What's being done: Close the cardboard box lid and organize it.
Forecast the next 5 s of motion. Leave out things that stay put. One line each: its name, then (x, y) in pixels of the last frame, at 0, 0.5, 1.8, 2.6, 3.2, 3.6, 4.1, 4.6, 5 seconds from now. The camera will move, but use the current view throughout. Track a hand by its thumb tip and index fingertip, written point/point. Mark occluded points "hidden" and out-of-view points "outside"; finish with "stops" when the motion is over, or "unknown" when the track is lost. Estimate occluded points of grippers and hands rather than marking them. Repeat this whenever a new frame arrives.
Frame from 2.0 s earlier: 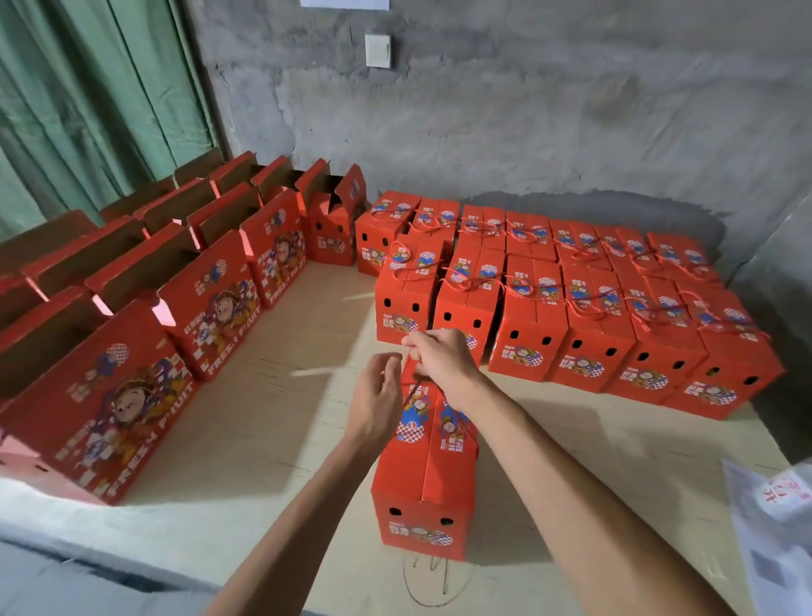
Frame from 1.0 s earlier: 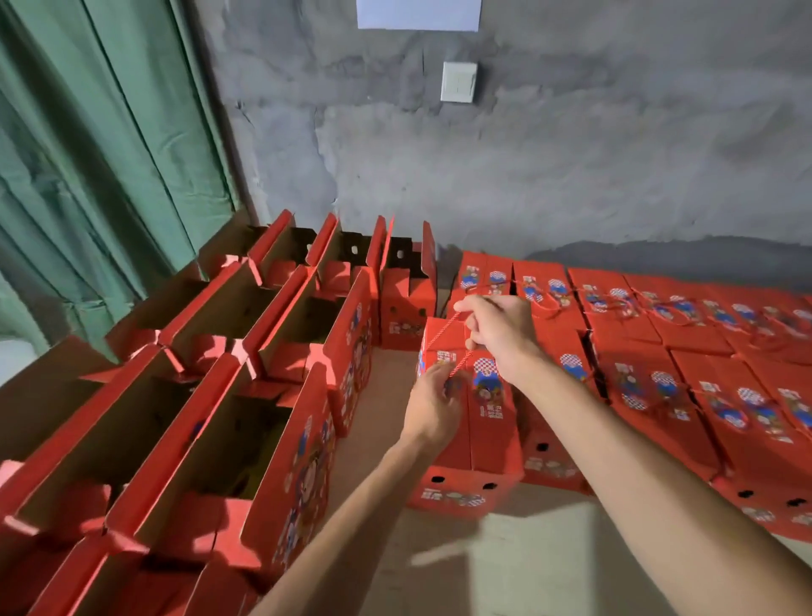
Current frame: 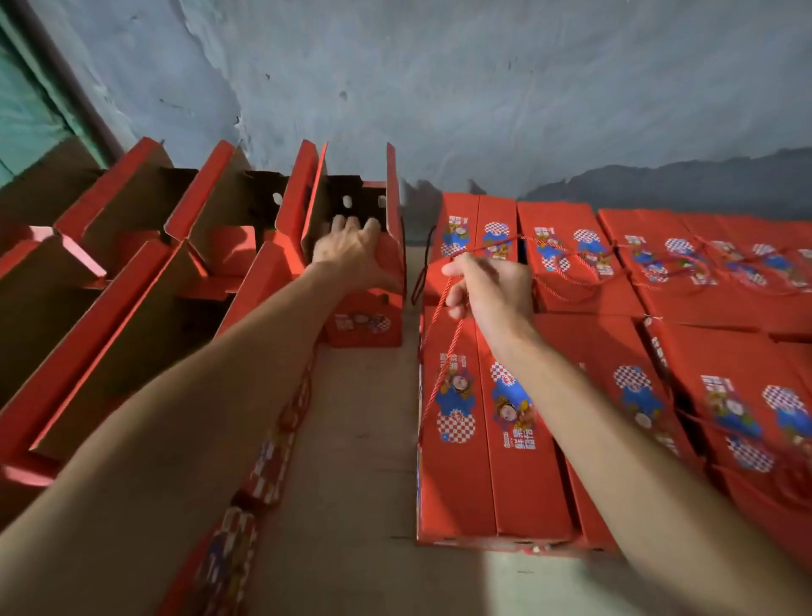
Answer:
red fruit gift box with rope handles: (488, 425) (484, 439) (487, 471) stops
red fruit gift box with rope handles: (359, 260) (358, 348) outside outside outside outside outside outside outside
left hand: (403, 290)/(370, 235) (394, 397)/(385, 357) unknown
right hand: (456, 268)/(445, 278) (484, 356)/(502, 366) outside outside outside outside outside outside outside

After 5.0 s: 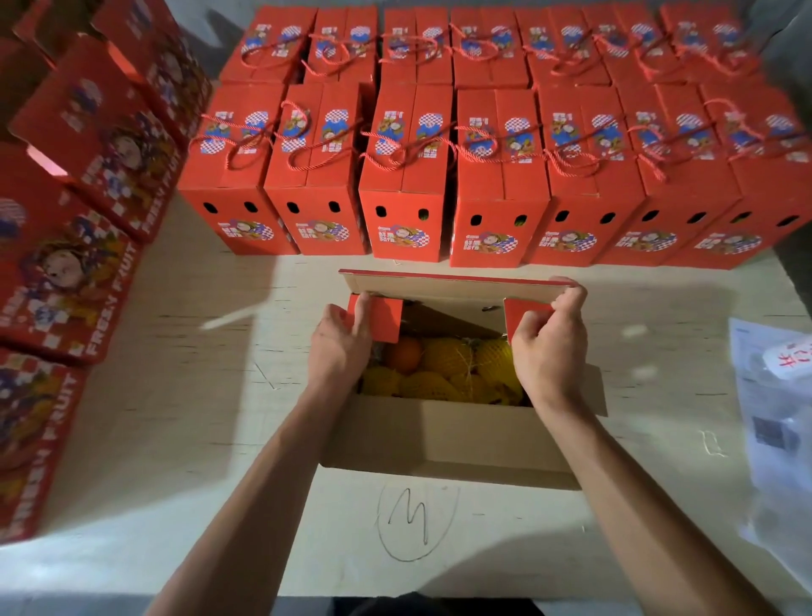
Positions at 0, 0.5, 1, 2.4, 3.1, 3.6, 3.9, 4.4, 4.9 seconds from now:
left hand: (364, 294)/(353, 321) (382, 300)/(356, 310) (395, 317)/(354, 291) (400, 347)/(376, 311) (401, 348)/(374, 322) (316, 303)/(306, 308) (369, 352)/(377, 359) (372, 430)/(368, 370) (420, 344)/(414, 345)
right hand: (541, 313)/(557, 290) (539, 314)/(558, 285) (517, 314)/(552, 310) (496, 353)/(514, 300) (516, 342)/(512, 344) (519, 340)/(513, 313) (518, 344)/(512, 320) (539, 432)/(527, 391) (499, 343)/(510, 344)

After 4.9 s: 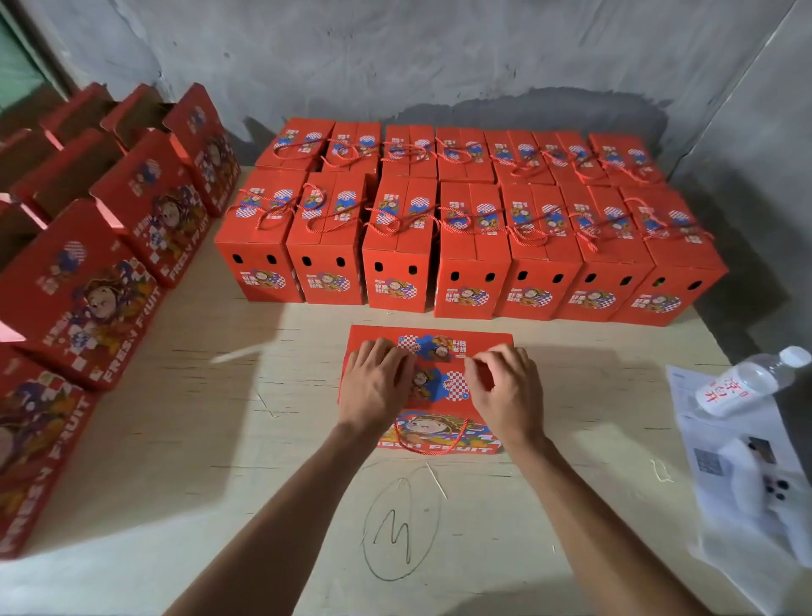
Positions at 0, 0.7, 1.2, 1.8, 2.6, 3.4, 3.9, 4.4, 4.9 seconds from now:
red fruit gift box with rope handles: (431, 389) (429, 386) (431, 387) (430, 387) (393, 418) (345, 439) (307, 452) (191, 403) (93, 273)
left hand: (409, 361)/(403, 363) (414, 346)/(406, 351) (416, 352)/(409, 326) (419, 339)/(408, 358) (372, 326)/(358, 309) (296, 409)/(278, 452) (245, 335)/(253, 367) (146, 335)/(156, 301) (101, 257)/(78, 230)
right hand: (471, 362)/(480, 364) (463, 343)/(475, 360) (459, 343)/(471, 337) (466, 339)/(472, 363) (424, 371)/(426, 351) (370, 335)/(358, 393) (241, 324)/(250, 390) (102, 248)/(144, 314) (2, 136)/(30, 181)

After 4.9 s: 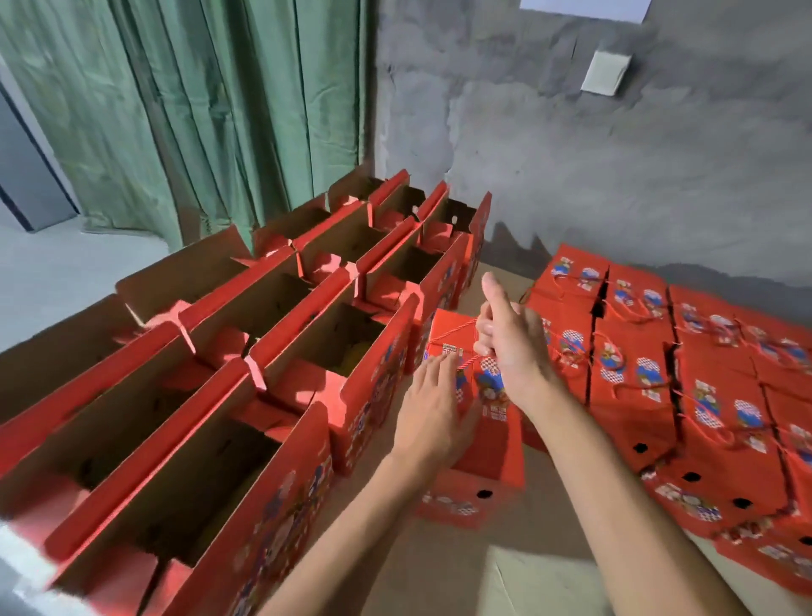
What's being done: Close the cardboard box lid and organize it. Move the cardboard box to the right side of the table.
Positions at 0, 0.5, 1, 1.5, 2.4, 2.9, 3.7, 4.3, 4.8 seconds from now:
red fruit gift box with rope handles: (469, 413) (497, 305) (522, 256) (514, 267) stops
red fruit gift box with rope handles: (416, 290) (416, 290) (416, 290) (416, 290) (466, 325) (467, 329) (466, 360) (518, 474) outside
left hand: (477, 395)/(454, 352) (500, 279)/(483, 259) (525, 239)/(513, 230) (476, 245)/(470, 216) (521, 329)/(521, 325) (494, 317)/(486, 306) (421, 305)/(420, 330) (506, 410)/(500, 415) outside
right hand: (485, 276)/(482, 320) (498, 199)/(503, 221) (525, 187)/(525, 204) (528, 228)/(533, 238) (518, 372)/(532, 364) (488, 342)/(495, 339) (505, 385)/(508, 388) (596, 498)/(606, 501) outside

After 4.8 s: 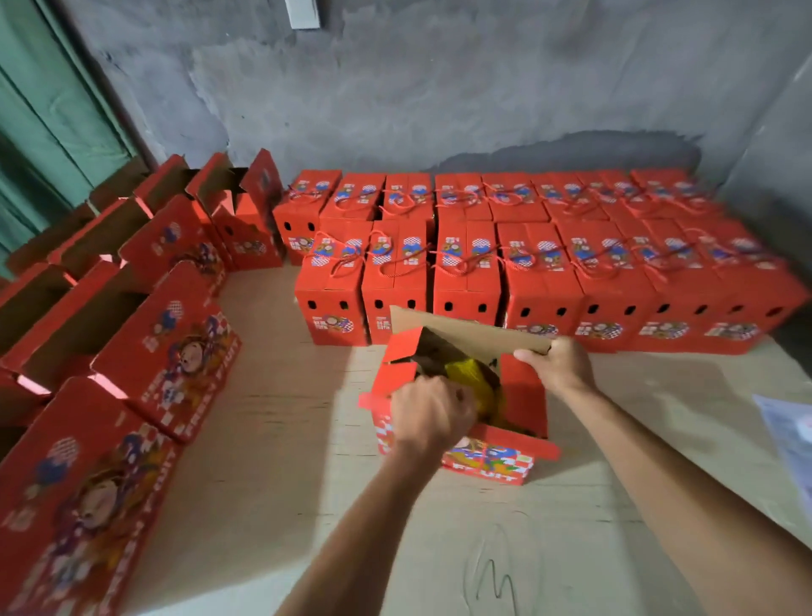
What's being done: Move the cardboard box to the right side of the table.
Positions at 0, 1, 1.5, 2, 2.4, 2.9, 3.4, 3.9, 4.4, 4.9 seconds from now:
red fruit gift box with rope handles: (462, 400) (467, 406) (485, 402) (496, 398) (488, 398) (489, 395) (488, 393) (487, 403) (489, 393) (488, 390)
left hand: (458, 388)/(445, 407) (418, 390)/(398, 366) (416, 371)/(404, 346) (429, 368)/(416, 334) (452, 369)/(418, 357) (453, 364)/(400, 366) (431, 342)/(414, 333) (444, 388)/(443, 383) (405, 428)/(417, 380) (458, 361)/(448, 361)
right hand: (516, 354)/(528, 351) (505, 353)/(528, 327) (547, 361)/(561, 335) (560, 347)/(558, 341) (517, 374)/(523, 344) (536, 368)/(573, 376) (529, 346)/(540, 357) (528, 369)/(539, 349) (570, 439)/(562, 391) (526, 366)/(533, 361)

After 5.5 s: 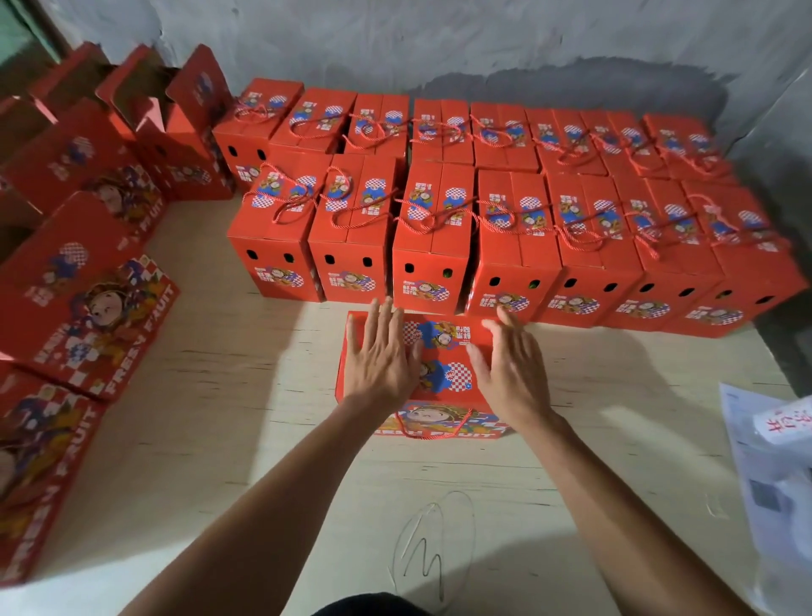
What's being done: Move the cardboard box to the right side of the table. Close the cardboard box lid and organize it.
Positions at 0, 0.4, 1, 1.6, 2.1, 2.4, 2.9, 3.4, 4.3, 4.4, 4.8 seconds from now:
red fruit gift box with rope handles: (428, 375) (430, 379) (403, 408) (367, 426) (345, 458) (342, 449) (433, 292) (740, 51) (779, 89) (783, 85) outside
left hand: (417, 336)/(397, 308) (428, 340)/(408, 302) (416, 333)/(355, 303) (362, 357)/(351, 388) (348, 313)/(335, 365) (297, 325)/(306, 336) (423, 264)/(419, 216) (740, 13)/outside (752, 61)/(751, 57) (758, 63)/(758, 54) (775, 62)/(793, 44)
right hand: (472, 347)/(486, 329) (441, 331)/(482, 318) (440, 374)/(461, 409) (412, 398)/(416, 405) (356, 333)/(327, 377) (341, 302)/(344, 344) (462, 101)/(441, 142) outside outside/(789, 15) (795, 6)/(798, 24) (793, 14)/(778, 27)

